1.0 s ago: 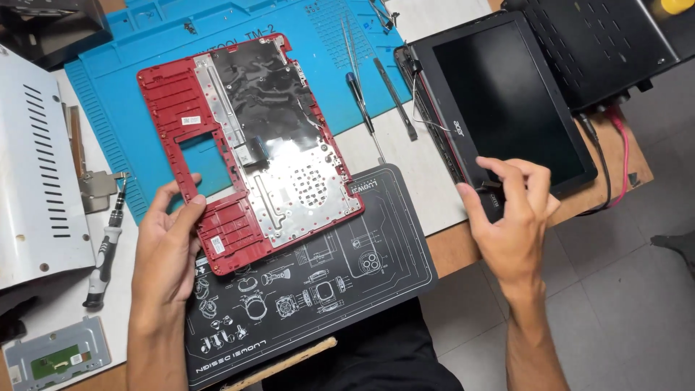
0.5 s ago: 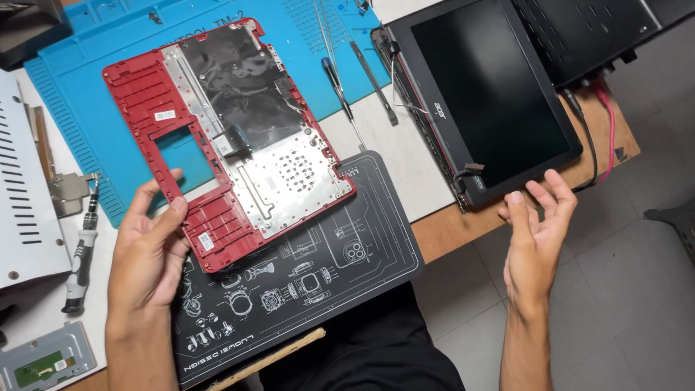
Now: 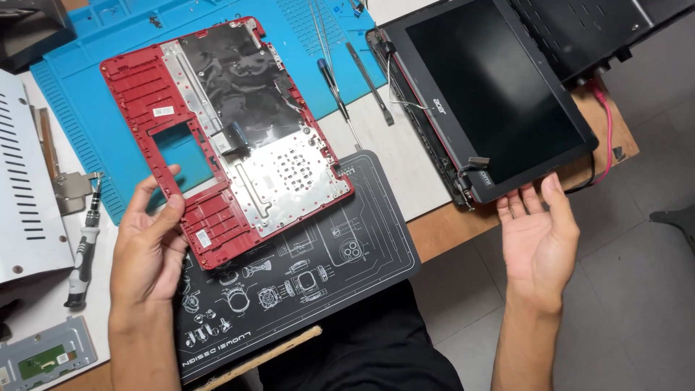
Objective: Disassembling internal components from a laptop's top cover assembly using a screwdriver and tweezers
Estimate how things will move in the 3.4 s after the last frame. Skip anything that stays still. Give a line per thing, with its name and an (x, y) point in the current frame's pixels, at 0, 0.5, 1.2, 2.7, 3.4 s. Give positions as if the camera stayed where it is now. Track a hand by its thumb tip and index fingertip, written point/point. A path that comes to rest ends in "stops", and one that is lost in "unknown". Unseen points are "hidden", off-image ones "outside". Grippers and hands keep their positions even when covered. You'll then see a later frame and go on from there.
red laptop top cover with metal keyboard plate: (227, 141) (191, 132) (175, 147) (293, 200) (311, 272)
black Acer laptop screen assembly: (489, 92) (490, 93) (339, 145) (196, 142) (196, 142)
left hand: (180, 198)/(173, 171) (120, 208)/(117, 170) (74, 230)/(78, 181) (190, 253)/(206, 199) (154, 188)/(232, 179)
right hand: (546, 182)/(547, 172) (527, 169)/(537, 161) (325, 223)/(345, 174) (398, 189)/(399, 177) (416, 252)/(415, 244)

